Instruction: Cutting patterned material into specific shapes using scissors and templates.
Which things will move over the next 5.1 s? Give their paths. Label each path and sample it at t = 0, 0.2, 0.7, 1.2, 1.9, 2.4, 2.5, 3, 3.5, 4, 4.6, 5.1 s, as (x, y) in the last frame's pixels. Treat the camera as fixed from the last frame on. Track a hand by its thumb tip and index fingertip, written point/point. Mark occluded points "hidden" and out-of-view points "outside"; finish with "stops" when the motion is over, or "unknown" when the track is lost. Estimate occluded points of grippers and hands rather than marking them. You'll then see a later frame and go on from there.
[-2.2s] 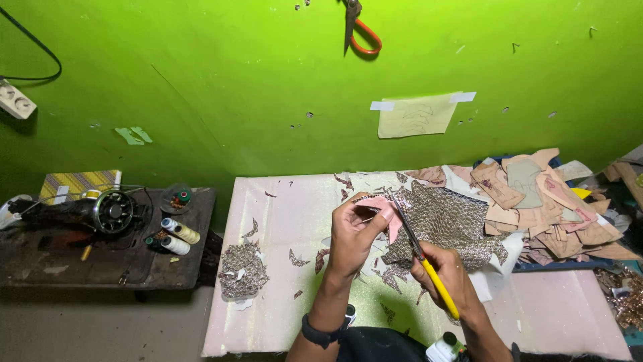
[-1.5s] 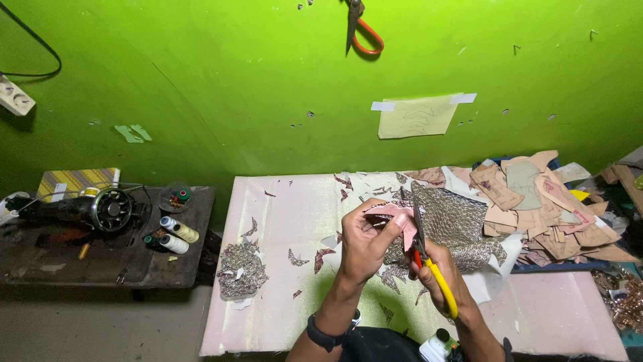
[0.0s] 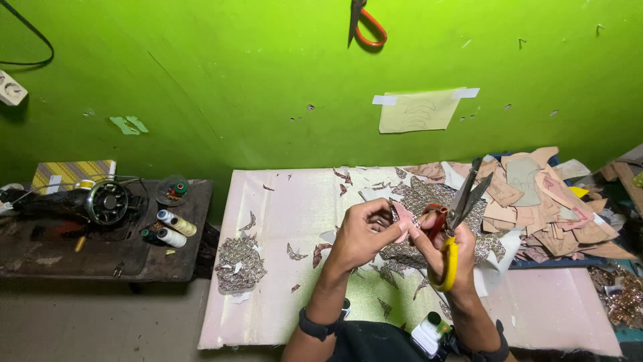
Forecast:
scissors with yellow and red handles: (451, 230) (443, 241) (419, 258) (419, 256) (419, 255) (423, 258) (425, 259) (428, 262) (427, 261) (427, 259) (423, 256) (457, 234)
pink template with patterned fabric piece: (404, 215) (388, 205) (387, 205) (391, 208) (390, 207) (390, 209) (391, 210) (393, 216) (394, 218) (402, 221) (407, 219) (413, 232)
left hand: (405, 223)/(402, 222) (391, 210)/(392, 203) (388, 208)/(389, 201) (394, 215)/(396, 205) (393, 216)/(395, 204) (391, 216)/(386, 209) (392, 218)/(388, 212) (395, 226)/(388, 217) (396, 227)/(389, 218) (404, 230)/(400, 222) (408, 227)/(401, 217) (411, 242)/(403, 233)
right hand: (412, 231)/(424, 226) (419, 246)/(422, 246) (413, 264)/(405, 267) (419, 263)/(404, 271) (420, 265)/(413, 274) (413, 267)/(419, 274) (414, 267)/(421, 273) (417, 277)/(426, 273) (425, 277)/(427, 276) (419, 270)/(420, 269) (426, 269)/(409, 271) (419, 243)/(429, 232)

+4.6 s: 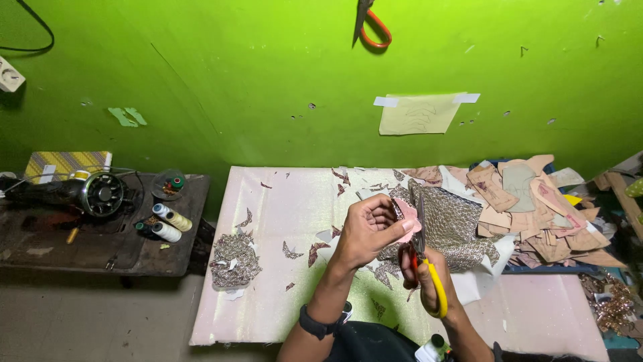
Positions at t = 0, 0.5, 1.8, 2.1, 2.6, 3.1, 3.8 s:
scissors with yellow and red handles: (422, 255) (456, 235) (419, 261) (419, 261) (423, 264) (422, 264) (419, 259)
pink template with patterned fabric piece: (408, 218) (413, 231) (390, 228) (391, 231) (392, 233) (393, 235) (398, 238)
left hand: (409, 225)/(402, 216) (411, 241)/(403, 232) (391, 219)/(392, 214) (393, 222)/(391, 218) (392, 224)/(390, 218) (394, 229)/(392, 221) (397, 231)/(394, 224)
right hand: (425, 268)/(407, 270) (419, 242)/(429, 232) (411, 267)/(406, 272) (413, 269)/(413, 276) (418, 271)/(419, 284) (421, 276)/(420, 281) (413, 272)/(411, 283)

